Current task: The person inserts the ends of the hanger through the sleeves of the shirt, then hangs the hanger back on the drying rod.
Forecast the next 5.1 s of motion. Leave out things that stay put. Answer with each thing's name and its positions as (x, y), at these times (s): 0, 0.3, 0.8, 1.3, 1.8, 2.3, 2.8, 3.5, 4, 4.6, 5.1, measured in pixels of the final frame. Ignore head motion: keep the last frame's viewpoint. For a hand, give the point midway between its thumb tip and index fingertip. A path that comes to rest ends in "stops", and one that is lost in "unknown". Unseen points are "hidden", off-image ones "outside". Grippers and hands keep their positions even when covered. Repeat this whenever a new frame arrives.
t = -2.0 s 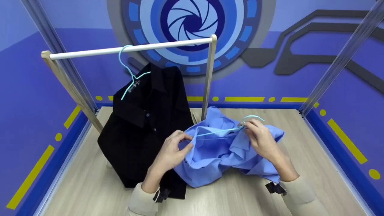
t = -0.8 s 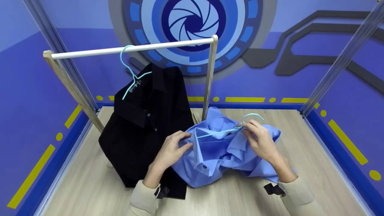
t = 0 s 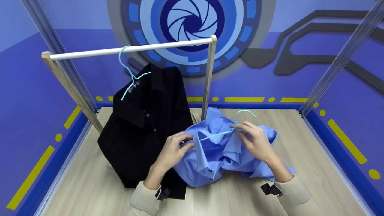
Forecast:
turquoise wire hanger: (228, 134) (227, 135) (226, 136) (223, 136) (221, 135) (219, 136) (220, 135) (220, 134) (218, 133) (214, 129) (211, 127)
left hand: (197, 144) (199, 144) (199, 146) (195, 146) (191, 145) (190, 145) (192, 149) (189, 149) (188, 149) (183, 147) (180, 148)
right hand: (235, 132) (232, 133) (234, 134) (240, 131) (243, 129) (242, 133) (243, 132) (244, 131) (243, 129) (257, 126) (266, 126)

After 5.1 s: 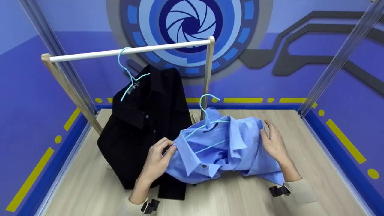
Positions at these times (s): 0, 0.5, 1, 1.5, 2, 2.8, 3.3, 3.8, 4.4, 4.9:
light blue collared shirt: (219, 151) (217, 150) (211, 151) (205, 151) (200, 151) (193, 151) (189, 151) (184, 151) (183, 148) (182, 143)
turquoise wire hanger: (210, 128) (206, 125) (196, 122) (188, 119) (181, 119) (170, 117) (165, 117) (158, 116) (154, 112) (154, 107)
left hand: (179, 148) (176, 148) (168, 147) (160, 149) (155, 148) (144, 150) (138, 151) (133, 152) (130, 150) (131, 147)
right hand: (265, 127) (262, 134) (258, 137) (252, 143) (249, 144) (247, 146) (245, 148) (240, 150) (240, 150) (241, 152)

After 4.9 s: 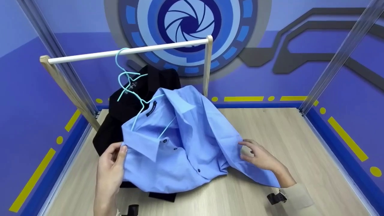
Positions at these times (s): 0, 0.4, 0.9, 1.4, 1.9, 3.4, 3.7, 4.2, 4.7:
light blue collared shirt: (181, 143) (181, 141) (182, 137) (182, 133) (182, 130) (184, 124) (184, 125) stops
turquoise wire hanger: (152, 107) (153, 104) (156, 99) (157, 95) (158, 91) (165, 81) (166, 82) stops
left hand: (130, 147) (131, 145) (134, 139) (135, 134) (135, 130) (142, 114) (144, 114) stops
right hand: (241, 151) (239, 159) (233, 160) (227, 162) (223, 165) (212, 165) (210, 167) stops

